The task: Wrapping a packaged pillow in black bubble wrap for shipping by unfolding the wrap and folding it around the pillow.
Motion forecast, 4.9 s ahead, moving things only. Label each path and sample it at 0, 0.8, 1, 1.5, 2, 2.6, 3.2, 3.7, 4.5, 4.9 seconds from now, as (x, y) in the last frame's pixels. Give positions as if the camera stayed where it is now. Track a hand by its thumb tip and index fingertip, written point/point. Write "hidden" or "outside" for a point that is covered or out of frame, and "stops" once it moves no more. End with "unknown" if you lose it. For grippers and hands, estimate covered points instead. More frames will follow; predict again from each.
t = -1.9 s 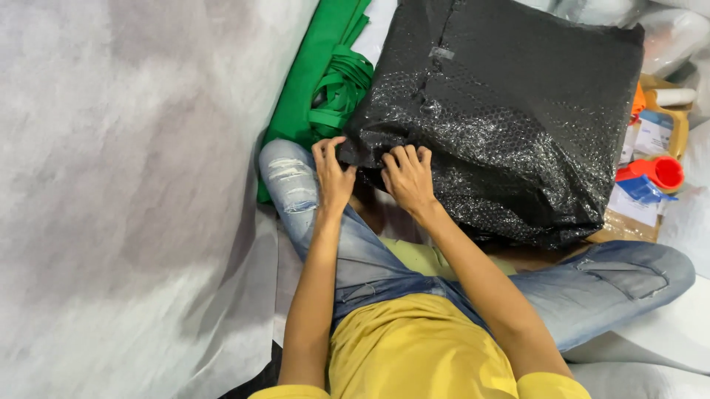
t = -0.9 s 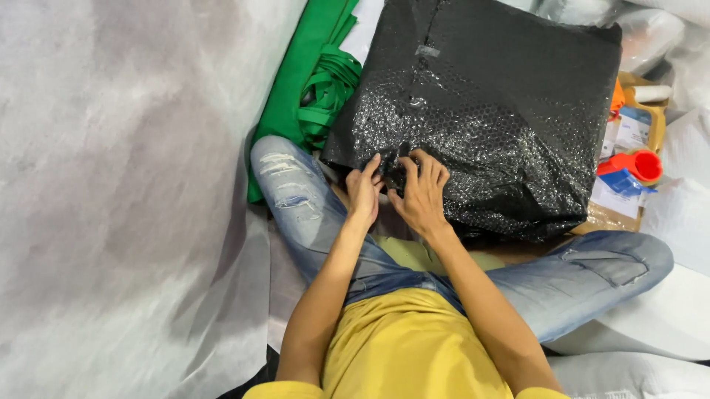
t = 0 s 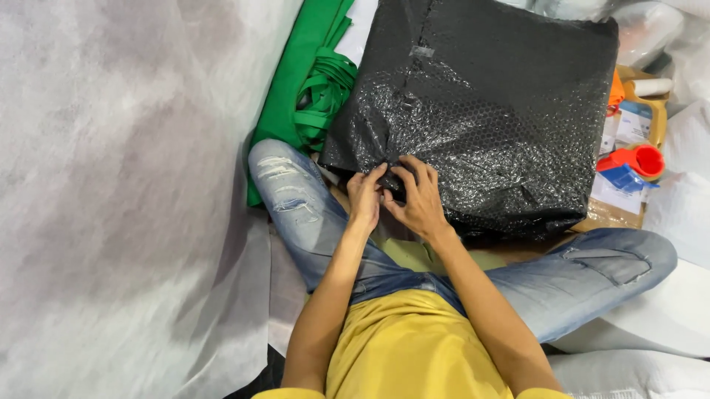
black bubble wrap around a pillow: (477, 111) (480, 113) (481, 111) (478, 112) (477, 113) (481, 111) (477, 107) (473, 101) (468, 92) (462, 95)
left hand: (387, 163)/(378, 174) (367, 165)/(352, 150) (365, 164)/(360, 152) (367, 157)/(367, 151) (347, 161)/(345, 160) (377, 168)/(368, 161) (392, 172)/(384, 177) (390, 175)/(385, 176) (390, 165)/(386, 171) (391, 166)/(388, 170)
right hand: (389, 190)/(391, 169) (395, 174)/(395, 167) (394, 174)/(394, 169) (394, 176)/(395, 170) (394, 177)/(396, 170) (396, 181)/(396, 168) (381, 156)/(375, 139) (339, 109)/(346, 105) (320, 143)/(338, 142) (339, 140)/(339, 138)

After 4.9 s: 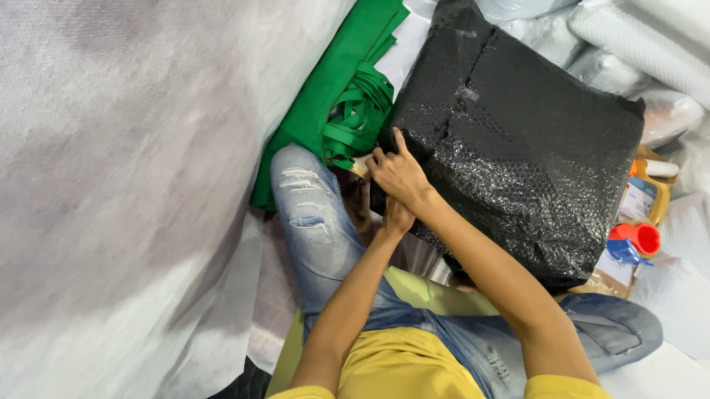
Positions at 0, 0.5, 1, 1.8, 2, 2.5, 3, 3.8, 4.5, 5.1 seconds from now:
left hand: (414, 196)/(410, 198) (415, 198)/(412, 199) (413, 202)/(413, 201) (369, 168)/(367, 151) (378, 160)/(373, 136) (385, 152)/(378, 132) (385, 149)/(378, 128) (386, 153)/(388, 150) (393, 154)/(382, 142) (391, 156)/(386, 158)
right hand: (377, 163)/(378, 161) (380, 152)/(375, 144) (388, 154)/(397, 130) (398, 161)/(400, 127) (401, 162)/(400, 126) (395, 165)/(399, 129) (389, 177)/(398, 179) (382, 184)/(380, 182) (385, 180)/(385, 171) (370, 211)/(373, 200)

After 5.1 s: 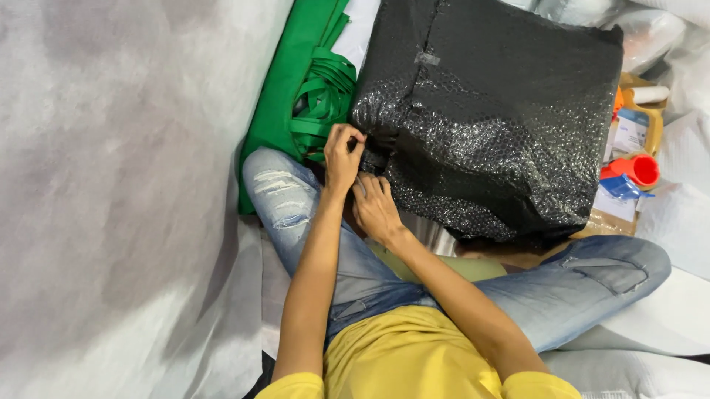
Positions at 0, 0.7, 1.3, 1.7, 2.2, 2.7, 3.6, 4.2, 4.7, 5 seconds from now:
black bubble wrap around a pillow: (484, 112) (485, 107) (482, 99) (471, 111) (468, 109) (474, 109) (479, 109) (480, 107) stops
left hand: (365, 139)/(359, 143) (366, 143)/(361, 138) (385, 152)/(355, 133) (378, 154)/(350, 139) (367, 154)/(339, 142) stops
right hand: (355, 199)/(356, 187) (403, 191)/(395, 171) (433, 196)/(432, 186) (519, 247)/(549, 244) (540, 264)/(547, 258) (527, 252)/(581, 234) (535, 259)/(583, 231) (549, 233)/(557, 234) (516, 246)/(557, 224) (527, 233)/(546, 221)

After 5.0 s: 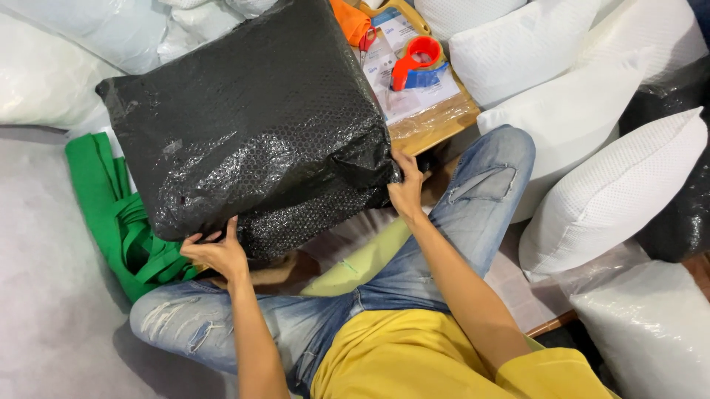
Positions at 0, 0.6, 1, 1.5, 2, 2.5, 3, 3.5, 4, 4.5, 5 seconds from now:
right hand: (386, 167)/(386, 149) (385, 157)/(389, 145) (376, 159)/(385, 142) (382, 174)/(380, 149) (346, 184)/(361, 150) (394, 157)/(381, 139) (373, 128)/(381, 135) (384, 137)/(386, 132) (380, 145)/(382, 130) (378, 143)/(381, 132) (371, 144)/(380, 131)

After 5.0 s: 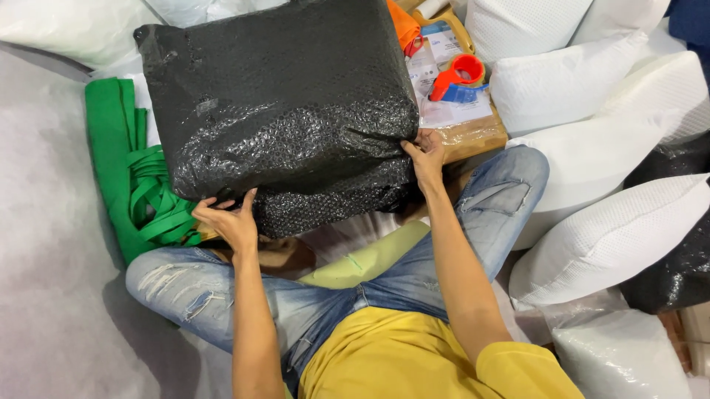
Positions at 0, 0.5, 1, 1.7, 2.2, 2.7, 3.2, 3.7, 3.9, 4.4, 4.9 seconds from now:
left hand: (251, 190)/(214, 200) (253, 190)/(215, 201) (253, 191)/(214, 200) (253, 191)/(214, 200) (254, 192)/(215, 200) (252, 189)/(229, 202) (252, 192)/(243, 194) (265, 191)/(243, 190) (258, 184)/(247, 190) (255, 186)/(249, 191) (285, 214)/(251, 188)
right hand: (400, 143)/(411, 132) (391, 144)/(404, 136) (395, 142)/(403, 136) (400, 142)/(406, 141) (399, 152)/(400, 145) (396, 156)/(392, 149) (394, 156)/(389, 152) (399, 162)/(390, 151) (397, 165)/(390, 155) (397, 193)/(388, 156) (396, 177)/(388, 154)

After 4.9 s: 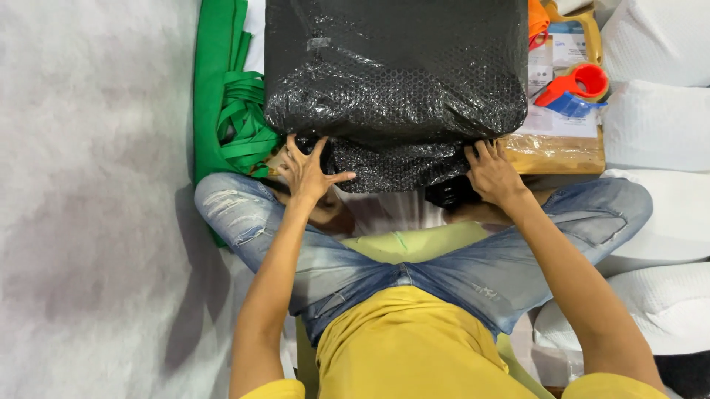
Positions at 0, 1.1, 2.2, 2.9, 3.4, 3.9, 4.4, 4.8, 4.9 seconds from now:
left hand: (353, 175)/(326, 140) (323, 163)/(324, 144) stops
right hand: (469, 171)/(468, 145) (485, 162)/(477, 150) (475, 166)/(472, 154) (473, 172)/(475, 148) (466, 171)/(458, 163) (465, 175)/(460, 156) (450, 171)/(447, 151) (458, 167)/(463, 157) (454, 169)/(461, 158)

